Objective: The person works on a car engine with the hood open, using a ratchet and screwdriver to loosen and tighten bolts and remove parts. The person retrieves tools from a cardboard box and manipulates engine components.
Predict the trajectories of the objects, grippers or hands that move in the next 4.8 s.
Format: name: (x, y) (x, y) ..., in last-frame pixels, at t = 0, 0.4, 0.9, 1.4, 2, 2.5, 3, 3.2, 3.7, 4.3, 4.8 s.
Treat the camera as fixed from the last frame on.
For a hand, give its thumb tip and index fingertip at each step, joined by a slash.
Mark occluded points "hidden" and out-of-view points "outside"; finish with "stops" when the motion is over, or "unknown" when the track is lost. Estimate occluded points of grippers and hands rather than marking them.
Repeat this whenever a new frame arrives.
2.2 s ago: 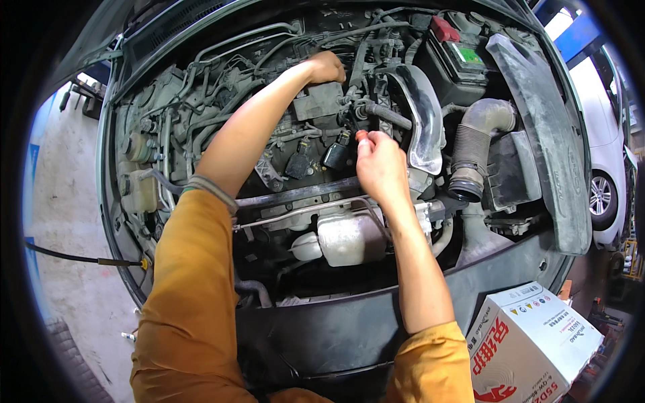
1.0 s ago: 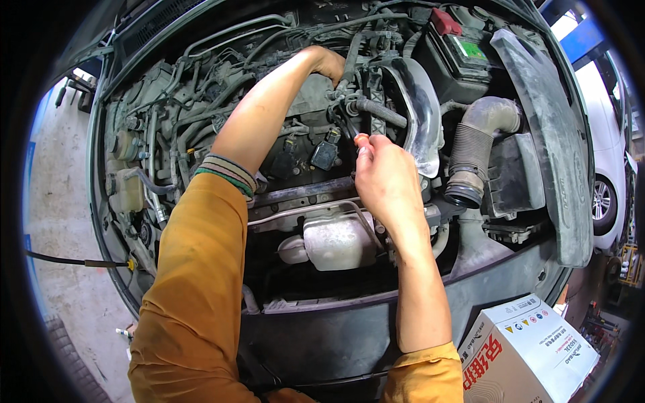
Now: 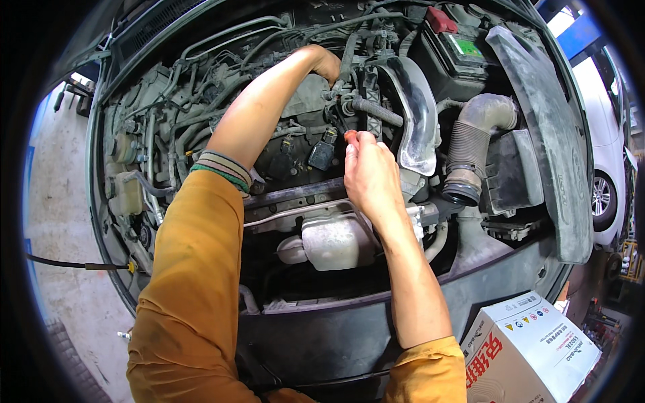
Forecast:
orange-handled screwdriver: (351, 137) (351, 138) (354, 138) (357, 140) (364, 144) (398, 164) (382, 185) (381, 175) (378, 133) (369, 125) (363, 142)
small grey engine part: hidden hidden hidden hidden (291, 49) (89, 314) hidden hidden hidden hidden hidden
left hand: (327, 90)/(329, 84) (329, 93)/(339, 89) (332, 91)/(338, 86) (330, 87)/(330, 83) (293, 46)/(296, 46) (92, 333)/(90, 325) (150, 357)/(148, 356) (111, 327)/(111, 323) (329, 99)/(341, 75) (369, 111)/(377, 93) (367, 110)/(374, 93)
right hand: (352, 146)/(357, 139) (350, 148)/(355, 138) (356, 147)/(359, 140) (360, 145)/(364, 144) (370, 143)/(375, 151) (397, 169)/(405, 172) (384, 196)/(392, 189) (387, 185)/(392, 177) (387, 136)/(392, 136) (374, 123)/(388, 129) (370, 146)/(377, 150)

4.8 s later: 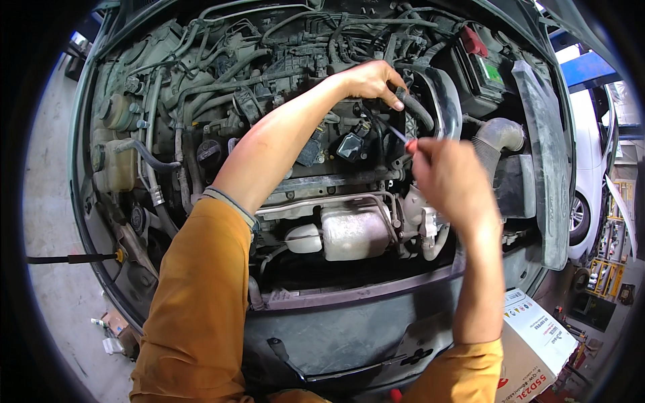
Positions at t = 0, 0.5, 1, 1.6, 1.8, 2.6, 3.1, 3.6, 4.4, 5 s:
orange-handled screwdriver: (411, 146) (399, 117) (400, 155) (412, 122) (416, 122) (403, 160) (416, 132) (410, 144) (401, 160) (403, 169)
left hand: (400, 111)/(405, 95) (404, 111)/(412, 97) (401, 114)/(408, 97) (403, 114)/(410, 97) (402, 115)/(410, 97) (400, 115)/(406, 98) (400, 113)/(405, 96) (399, 103)/(400, 98) (401, 114)/(406, 98) (396, 88)/(398, 75)
right hand: (420, 151)/(421, 155) (400, 112)/(417, 117) (404, 173)/(406, 161) (416, 117)/(428, 128) (419, 121)/(430, 132) (407, 183)/(409, 166) (427, 135)/(432, 142) (392, 119)/(393, 118) (407, 188)/(413, 167) (414, 182)/(420, 184)

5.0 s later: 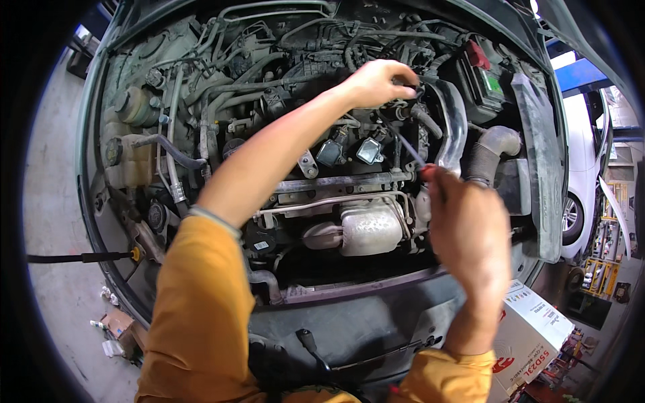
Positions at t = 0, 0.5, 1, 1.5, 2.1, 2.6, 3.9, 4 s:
orange-handled screwdriver: (426, 171) (311, 166) (327, 131) (349, 123) (368, 120) (340, 129) (372, 134) (372, 134)
left hand: (413, 99)/(414, 86) (310, 164)/(311, 178) (329, 136)/(319, 145) (356, 124)/(337, 139) (368, 123)/(347, 131) (348, 133)/(335, 140) (382, 136)/(356, 149) (382, 137)/(356, 152)
right hand: (436, 182)/(439, 184) (354, 169)/(360, 178) (418, 105)/(422, 109) (417, 105)/(423, 108) (414, 106)/(420, 108) stops

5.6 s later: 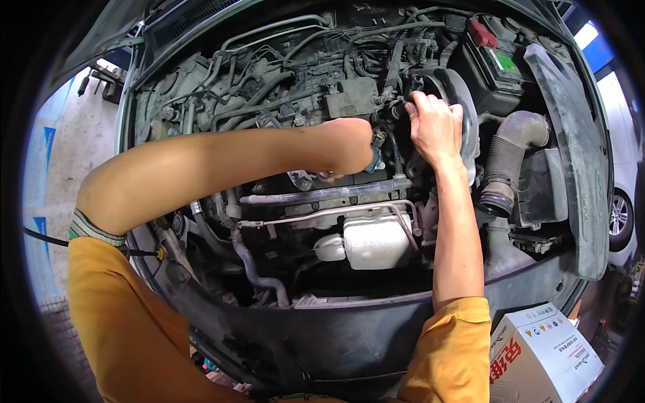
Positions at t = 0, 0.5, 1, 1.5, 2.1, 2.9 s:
orange-handled screwdriver: hidden hidden (351, 151) (355, 136) (349, 134) (341, 130)
left hand: (366, 148)/(340, 166) (367, 161)/(352, 168) (357, 153)/(342, 159) (353, 155)/(330, 163) (361, 158)/(349, 154) (346, 134)/(328, 140)
right hand: (408, 104)/(415, 103) (406, 104)/(411, 103) (406, 104)/(412, 107) (406, 103)/(411, 105) (393, 113)/(405, 107) (394, 109)/(404, 103)

